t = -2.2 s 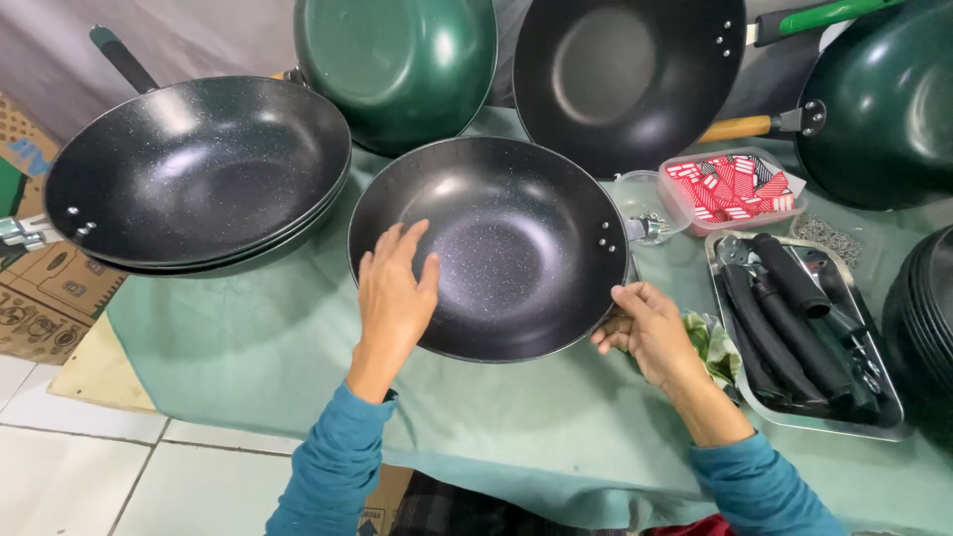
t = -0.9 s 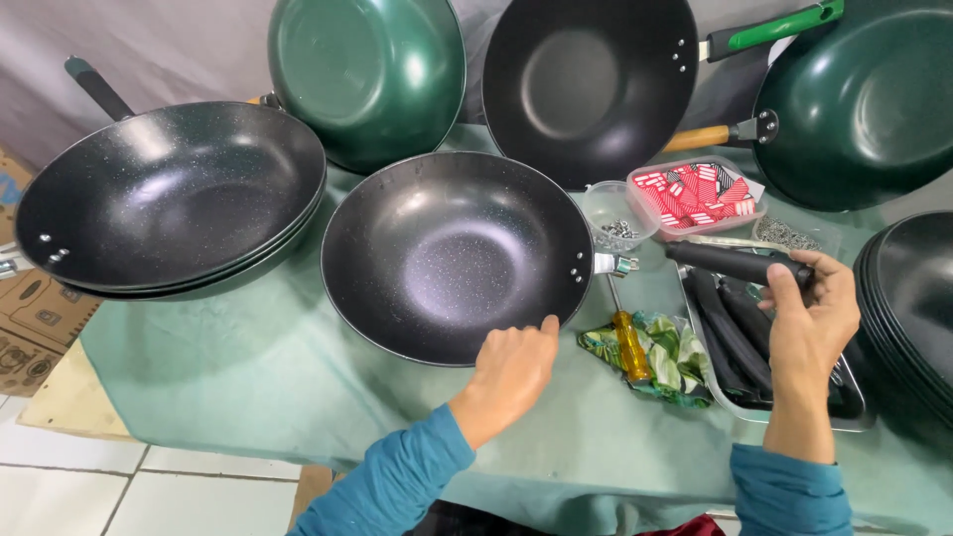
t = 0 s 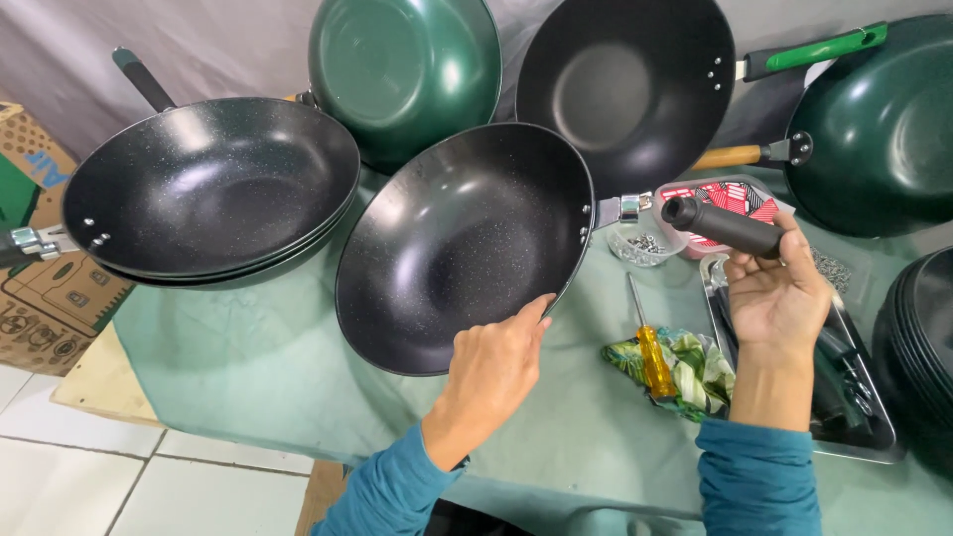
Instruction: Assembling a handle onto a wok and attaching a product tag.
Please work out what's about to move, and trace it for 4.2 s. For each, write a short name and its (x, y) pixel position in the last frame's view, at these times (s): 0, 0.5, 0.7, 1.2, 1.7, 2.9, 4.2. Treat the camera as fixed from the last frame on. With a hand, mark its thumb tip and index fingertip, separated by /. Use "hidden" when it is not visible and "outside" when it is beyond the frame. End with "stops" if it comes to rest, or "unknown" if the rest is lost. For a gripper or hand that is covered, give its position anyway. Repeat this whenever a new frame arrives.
black handle grip: (727, 228) (737, 223) (755, 214) (764, 204) (748, 215) (734, 240) (698, 260)
left hand: (539, 326)/(547, 300) (544, 331)/(554, 304) (548, 333)/(556, 307) (550, 337)/(559, 311) (551, 339)/(561, 316) (638, 275)/(654, 222) (641, 274)/(645, 241)
right hand: (790, 233)/(780, 218) (814, 224)/(813, 203) (843, 206)/(844, 183) (842, 180)/(848, 159) (768, 202)/(782, 192) (709, 238)/(688, 236) (831, 347)/(832, 331)

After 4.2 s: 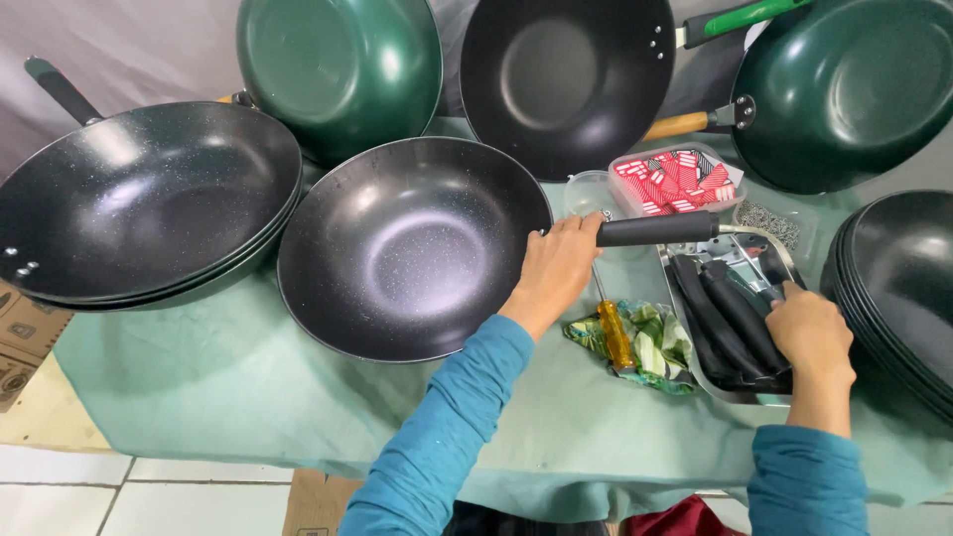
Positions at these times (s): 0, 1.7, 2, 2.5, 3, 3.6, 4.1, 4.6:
black handle grip: (649, 231) (654, 198) (668, 185) (658, 169) (658, 174) (660, 179) stops
dark green end cap with ring bolt: hidden (914, 214) (873, 163) (774, 133) (774, 142) (776, 152) (780, 152) (772, 161)
left hand: (596, 249)/(597, 216) (591, 233)/(590, 196) (603, 224)/(602, 183) (596, 213)/(593, 175) (599, 215)/(593, 178) (600, 221)/(598, 183) stops
right hand: (784, 303)/(785, 287) (914, 247)/(905, 176) (889, 197)/(856, 126) (797, 141)/(813, 70) (799, 146)/(807, 111) (809, 162)/(831, 92) (836, 169)/(820, 114) (828, 141)/(814, 128)

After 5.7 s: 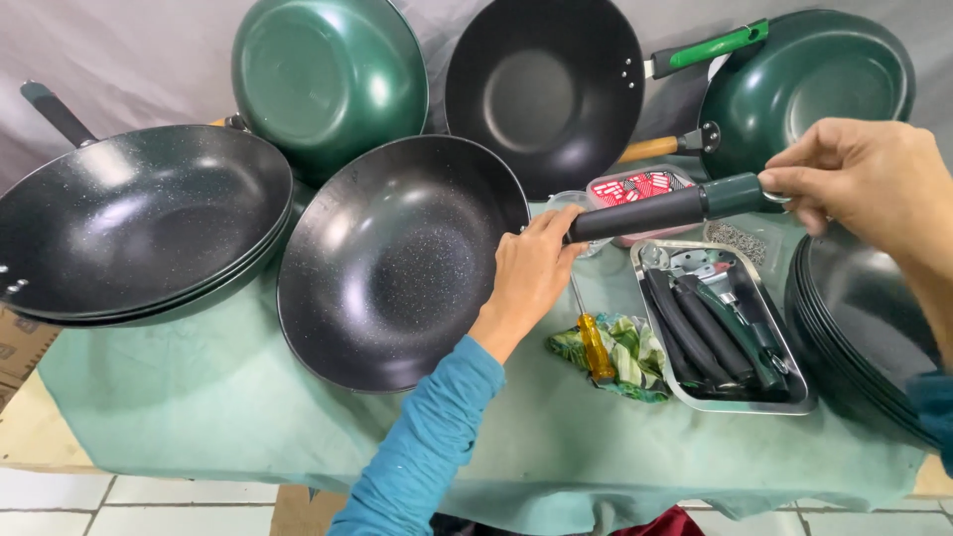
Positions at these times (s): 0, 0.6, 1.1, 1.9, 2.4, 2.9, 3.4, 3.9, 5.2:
black handle grip: (634, 214) (629, 214) (630, 242) (628, 244) (640, 242) (636, 242) (632, 244) (632, 239) (634, 250)
dark green end cap with ring bolt: (734, 195) (726, 194) (715, 230) (706, 235) (709, 234) (709, 234) (709, 239) (708, 235) (710, 248)
left hand: (581, 245)/(581, 214) (578, 245)/(576, 212) (579, 266)/(582, 232) (584, 269)/(586, 236) (653, 261)/(682, 209) (643, 246)/(684, 223) (645, 252)/(683, 227) (647, 245)/(682, 222) (651, 259)/(684, 237)
right hand: (760, 179)/(773, 185) (750, 203)/(751, 179) (732, 240)/(729, 217) (721, 242)/(715, 213) (721, 240)/(714, 208) (729, 258)/(723, 211) (754, 226)/(751, 223) (747, 246)/(747, 211) (732, 225)/(737, 273)

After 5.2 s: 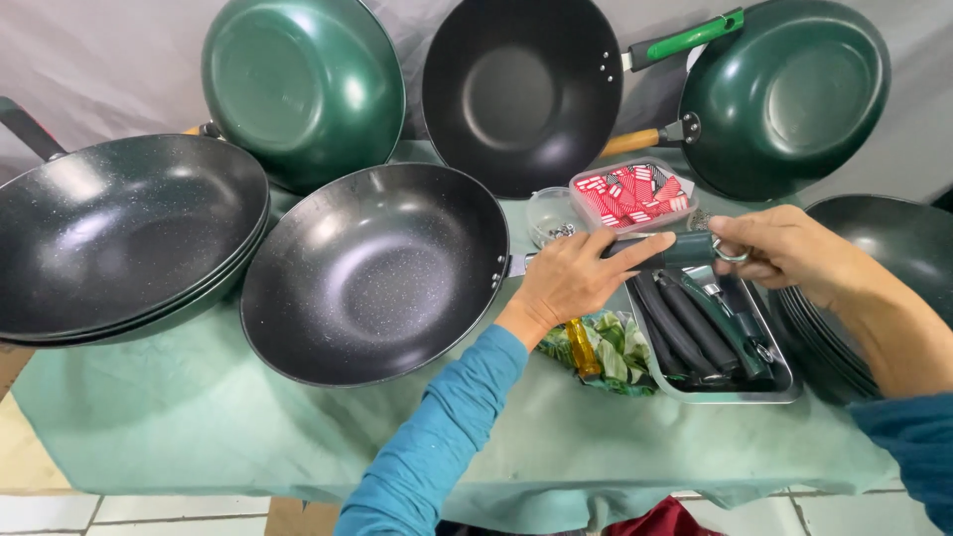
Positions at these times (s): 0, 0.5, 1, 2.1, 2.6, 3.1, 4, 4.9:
right hand: (712, 223)/(719, 271) (731, 253)/(720, 233) (719, 213)/(739, 263) (715, 235)/(722, 268) (725, 263)/(723, 233) (710, 230)/(712, 277) (718, 237)/(741, 279) (722, 266)/(717, 229)

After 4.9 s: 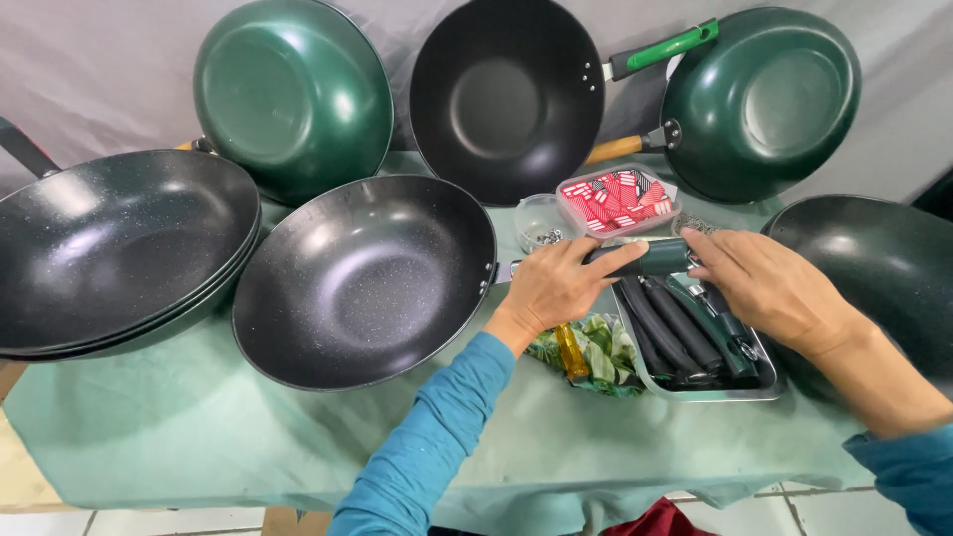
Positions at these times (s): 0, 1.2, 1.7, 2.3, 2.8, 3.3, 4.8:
black handle grip: (599, 261) (598, 271) (595, 270) (597, 265) (595, 269) (597, 269) (603, 287)
dark green end cap with ring bolt: (669, 256) (661, 273) (666, 270) (666, 263) (663, 270) (664, 268) (656, 292)
left hand: (614, 272)/(639, 246) (600, 280)/(642, 256) (612, 286)/(638, 258) (612, 278)/(638, 252) (613, 279)/(637, 259) (612, 277)/(639, 259) (596, 304)/(622, 271)
right hand: (695, 269)/(688, 234) (684, 291)/(673, 252) (690, 263)/(719, 291) (692, 283)/(689, 243) (692, 261)/(696, 277) (690, 254)/(685, 251) (683, 313)/(674, 279)

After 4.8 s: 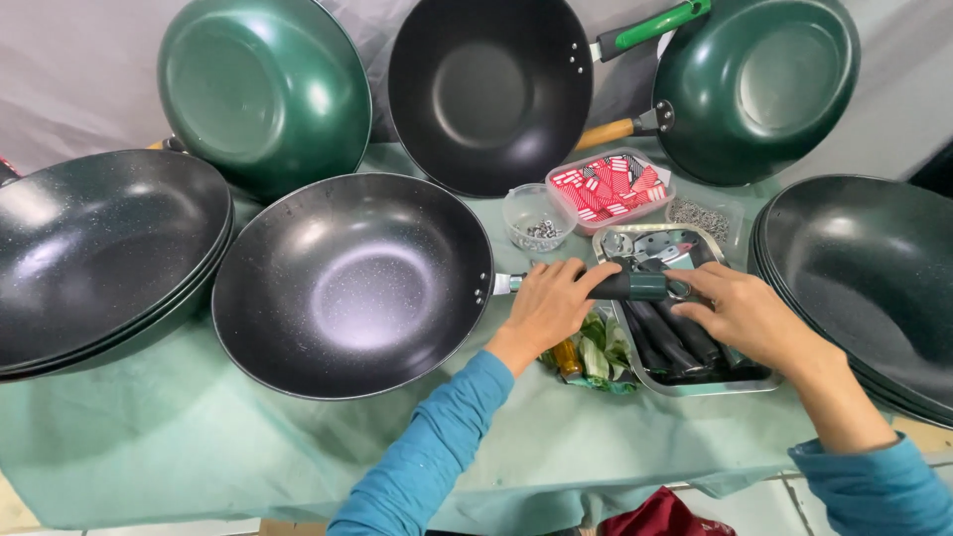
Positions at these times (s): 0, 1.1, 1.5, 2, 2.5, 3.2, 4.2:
dark green end cap with ring bolt: (649, 286) (635, 256) stops
red and white product tag: hidden hidden hidden hidden hidden (594, 232) (602, 285)
small metal tag chain: hidden hidden hidden hidden (688, 189) (634, 238) (623, 270)
left hand: (587, 300)/(613, 266) (642, 213)/(645, 203) (621, 194)/(624, 195) (619, 203)/(619, 211) (619, 207)/(618, 216) (600, 225)/(596, 195) (601, 283)/(600, 249)
right hand: (677, 309)/(668, 273) (687, 222)/(685, 224) (685, 215)/(684, 219) (701, 190)/(694, 195) (691, 172)/(686, 174) (655, 211)/(642, 212) (635, 232)/(624, 229)

